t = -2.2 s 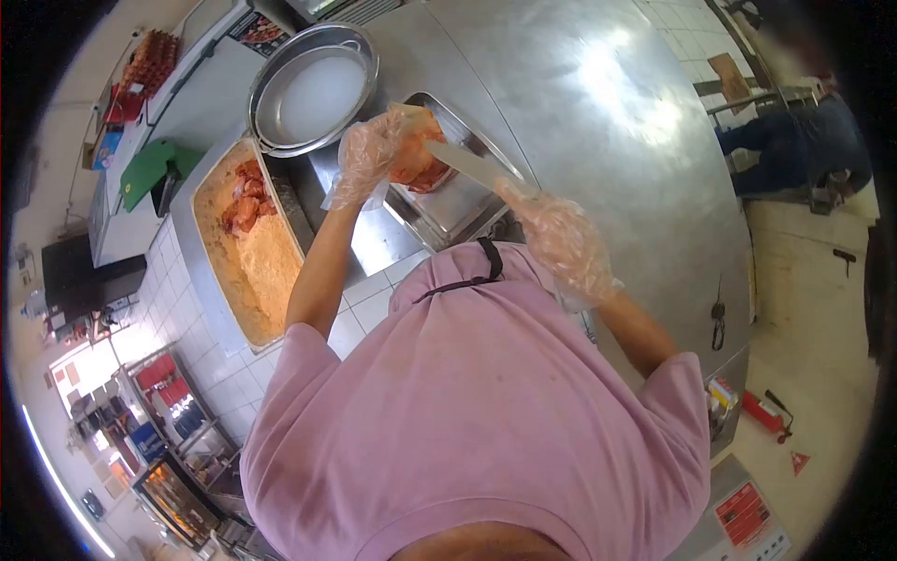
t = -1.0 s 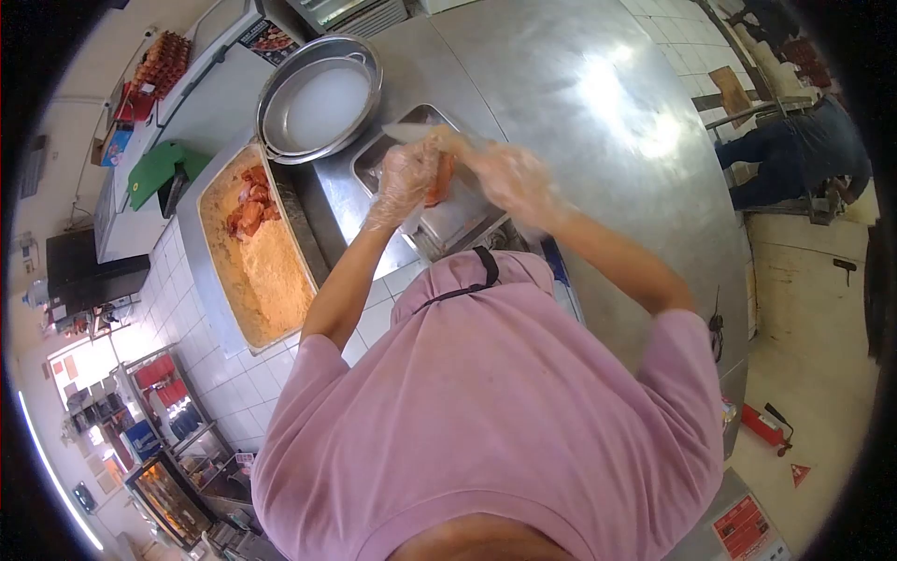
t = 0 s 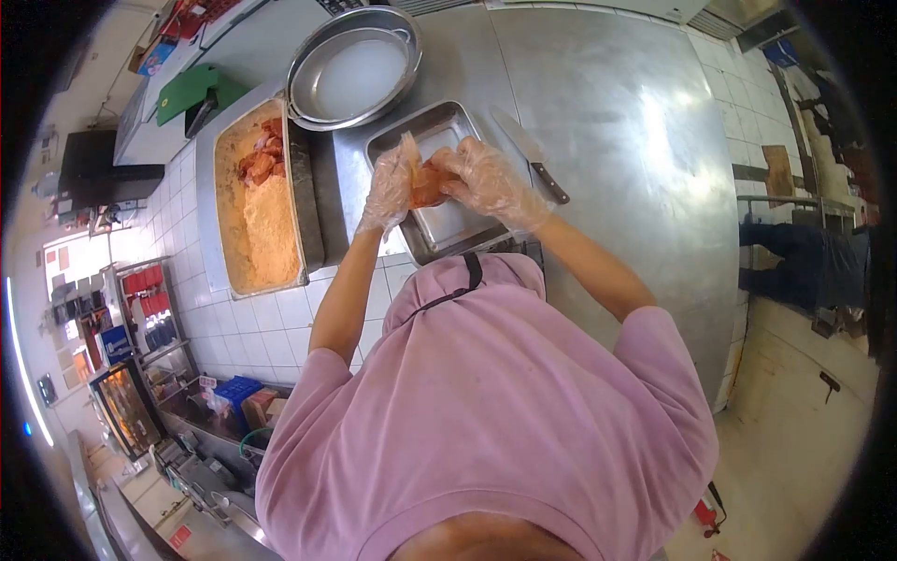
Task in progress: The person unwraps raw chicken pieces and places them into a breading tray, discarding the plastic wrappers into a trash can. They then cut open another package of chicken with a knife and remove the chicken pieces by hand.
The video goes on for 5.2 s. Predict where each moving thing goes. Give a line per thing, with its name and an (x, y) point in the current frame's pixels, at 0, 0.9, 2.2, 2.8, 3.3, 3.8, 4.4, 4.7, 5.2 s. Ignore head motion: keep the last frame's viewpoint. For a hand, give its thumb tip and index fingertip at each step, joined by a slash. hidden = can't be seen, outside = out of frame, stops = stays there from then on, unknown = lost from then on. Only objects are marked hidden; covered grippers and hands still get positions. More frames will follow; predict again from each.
clear plastic chicken bag: (426, 178) (422, 202) (441, 200) (415, 202) (417, 203) (411, 200) (417, 196) (414, 198) (423, 202)
left hand: (410, 145)/(417, 165) (366, 168)/(380, 178) (415, 144)/(425, 178) (378, 143)/(402, 172) (369, 138)/(389, 167) (360, 145)/(383, 168) (373, 155)/(393, 159) (364, 143)/(386, 171) (379, 147)/(400, 177)
right hand: (452, 182)/(445, 162) (469, 211)/(457, 209) (457, 202)/(453, 189) (427, 214)/(417, 195) (432, 197)/(432, 187) (415, 158)/(408, 142) (236, 131)/(235, 131) (434, 189)/(423, 181) (450, 200)/(449, 193)

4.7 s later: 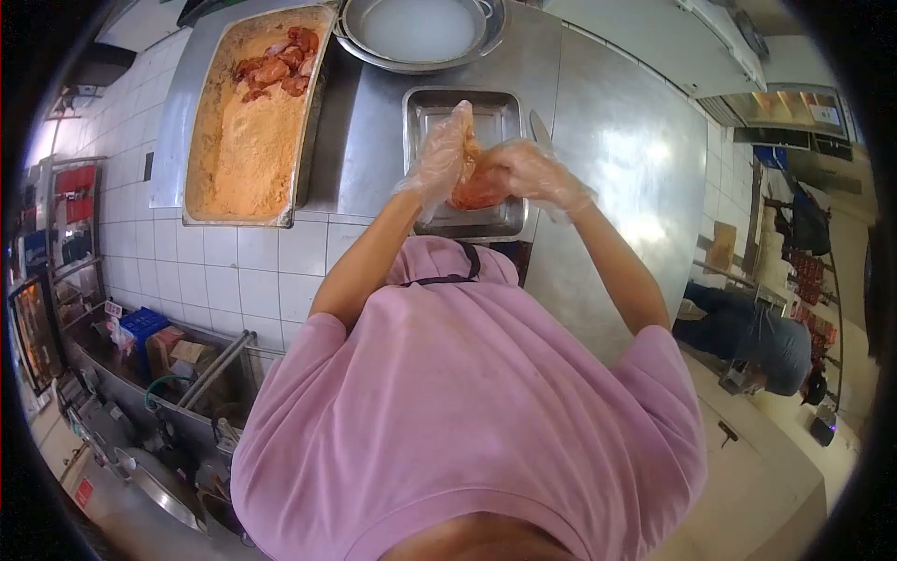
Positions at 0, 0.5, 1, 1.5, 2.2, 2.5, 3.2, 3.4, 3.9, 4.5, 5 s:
clear plastic chicken bag: (478, 180) (474, 185) (474, 186) (461, 177) (460, 173) (471, 179) (472, 181) (463, 177) (469, 185) (467, 176) (455, 166)
raw chicken piece: hidden hidden hidden (518, 119) (281, 85) stops
raw chicken piece: hidden hidden hidden hidden hidden hidden hidden hidden hidden (491, 156) (493, 97)
left hand: (465, 104)/(470, 143) (488, 118)/(485, 156) (467, 112)/(473, 149) (431, 102)/(448, 139) (425, 108)/(444, 140) (468, 121)/(467, 157) (459, 113)/(463, 153) (449, 108)/(452, 147) (456, 115)/(461, 158) (430, 108)/(441, 143) (417, 102)/(435, 137)
right hand: (492, 177)/(480, 164) (485, 189)/(482, 181) (490, 177)/(491, 170) (490, 153)/(489, 140) (438, 48)/(412, 48) (481, 166)/(476, 164) (474, 162)/(474, 151) (473, 173)/(467, 163) (480, 178)/(482, 168) (482, 164)/(474, 150) (490, 111)/(476, 98)

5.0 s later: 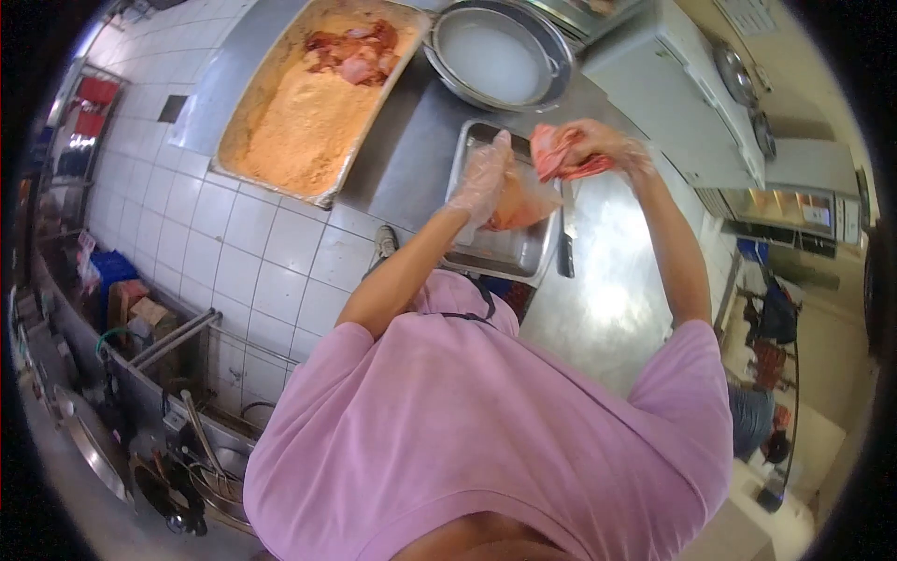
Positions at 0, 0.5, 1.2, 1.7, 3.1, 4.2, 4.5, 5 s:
clear plastic chicken bag: (519, 201) (513, 205) (528, 219) (530, 225) (528, 214) (562, 200) (556, 206) (544, 204)
raw chicken piece: (561, 151) (353, 38) (347, 46) stops
left hand: (505, 134)/(508, 170) (505, 161)/(510, 150) (548, 185)/(536, 193) (581, 208)/(570, 213) (575, 180)/(549, 183) (554, 235)/(558, 196) (532, 234)/(535, 209) (528, 223)/(535, 205)
right hand: (565, 164)/(554, 148) (370, 9)/(355, 20) (524, 230)/(521, 215) (504, 217)/(505, 200) (503, 224)/(504, 208) (561, 208)/(554, 189) (562, 207)/(548, 189) (546, 209)/(537, 204)

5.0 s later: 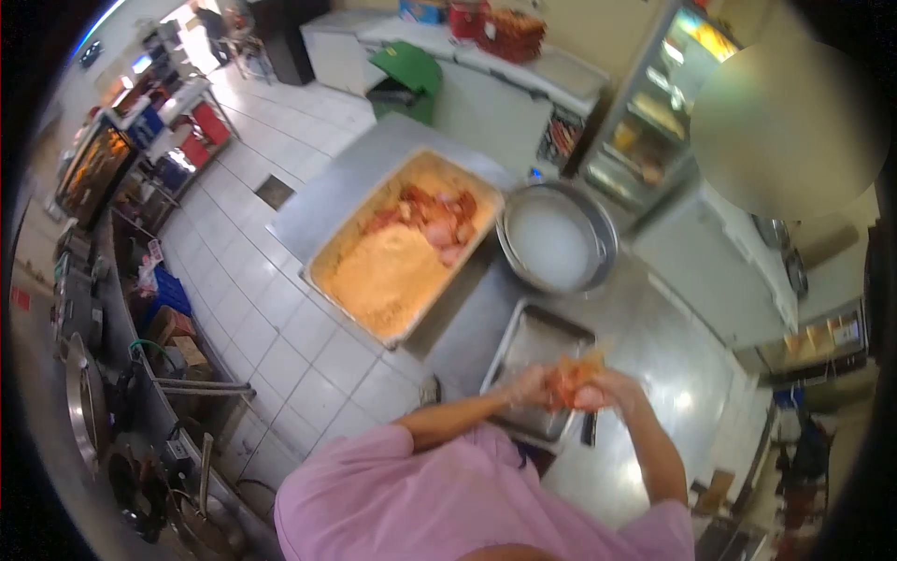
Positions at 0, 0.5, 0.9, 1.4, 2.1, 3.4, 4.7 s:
clear plastic chicken bag: (572, 381) (553, 381) (543, 392) (568, 376) (567, 390) (570, 370) (575, 372)
raw chicken piece: (586, 396) (534, 292) (414, 229) stops
left hand: (556, 397)/(566, 382) (550, 382)/(558, 380) (547, 376)/(547, 381) (554, 381)/(562, 377) (577, 366)/(578, 364) (600, 348)/(597, 346) (556, 341)/(548, 331)
right hand: (570, 387)/(564, 382) (535, 272)/(521, 272) (470, 199)/(452, 201) (611, 387)/(603, 380) (543, 378)/(544, 355) (546, 371)/(546, 356) (576, 365)/(563, 358)

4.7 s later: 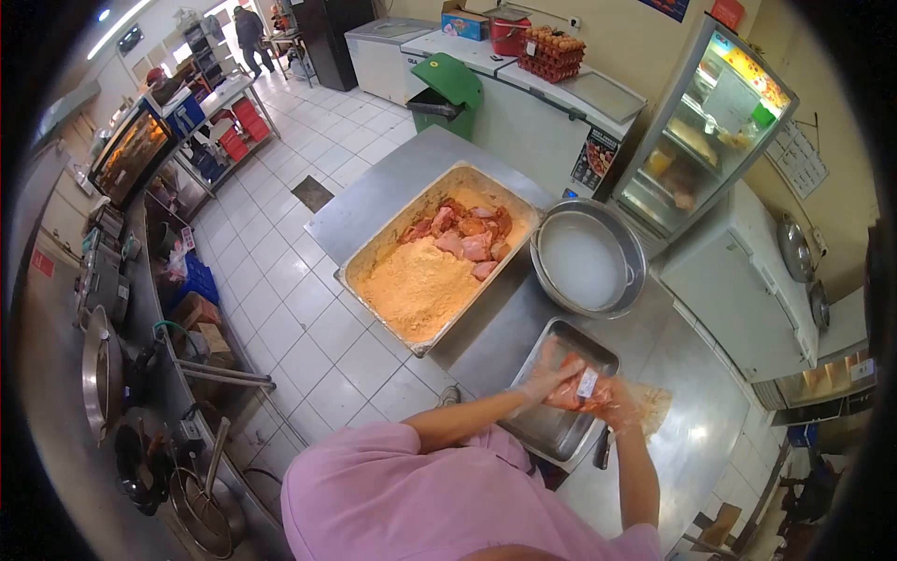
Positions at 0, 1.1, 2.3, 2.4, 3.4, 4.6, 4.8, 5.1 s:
clear plastic chicken bag: (594, 391) (612, 378) (537, 368) (530, 365) (539, 357) (619, 396) (623, 401) (627, 397)
raw chicken piece: (605, 398) (636, 381) (475, 219) (475, 219) (500, 212) stops
left hand: (579, 359)/(572, 349) (573, 352)/(590, 348) (526, 352)/(547, 352) (521, 347)/(542, 346) (518, 338)/(538, 346) (593, 388)/(605, 374) (598, 391)/(610, 379) (604, 382)/(613, 373)
right hand: (596, 384)/(584, 377) (647, 380)/(639, 367) (457, 221)/(452, 208) (457, 225)/(453, 213) (507, 186)/(499, 188) (637, 399)/(637, 391) (639, 406)/(636, 394) (641, 412)/(643, 401)

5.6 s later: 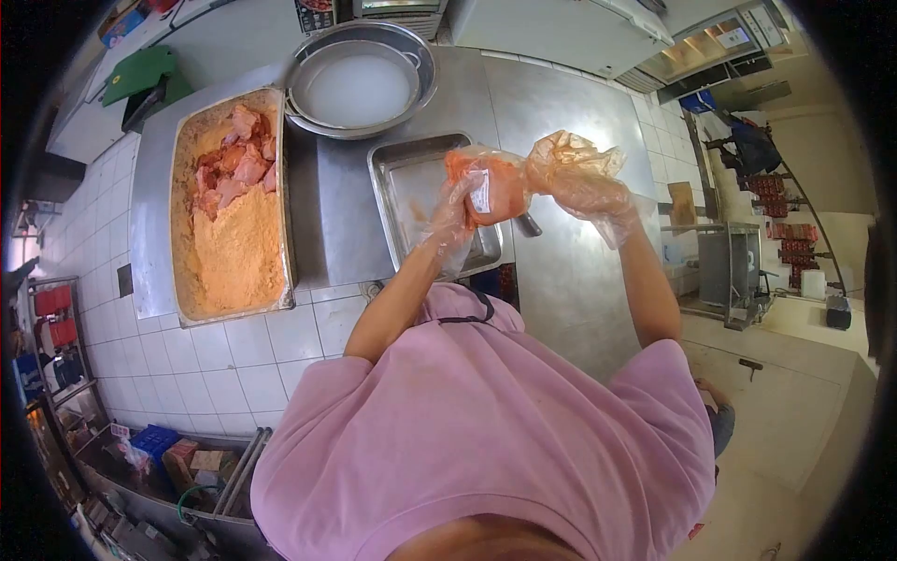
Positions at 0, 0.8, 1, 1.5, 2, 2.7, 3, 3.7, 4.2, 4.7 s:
clear plastic chicken bag: (513, 182) (511, 177) (505, 173) (480, 173) (483, 182) (473, 188) (476, 179) (478, 188) (438, 181) (415, 182)
raw chicken piece: hidden (515, 182) (508, 176) (506, 182) (515, 183) (498, 179) (496, 171) (483, 129) (442, 101) (220, 161)
raw chicken piece: hidden hidden hidden hidden hidden hidden hidden (453, 152) (419, 160) (391, 154)
left hand: (478, 174)/(484, 163) (469, 157)/(470, 153) (460, 149)/(462, 144) (435, 145)/(442, 142) (434, 158)/(435, 158) (482, 149)/(484, 150) (481, 136)/(484, 140) (471, 152)/(457, 136) (413, 152)/(409, 137) (391, 152)/(391, 139)
right hand: (532, 187)/(530, 184) (513, 177)/(497, 160) (506, 182)/(498, 159) (526, 168)/(504, 162) (533, 192)/(517, 178) (498, 191)/(485, 175) (500, 189)/(485, 177) (475, 159)/(460, 129) (431, 115)/(430, 93) (314, 72)/(305, 78)

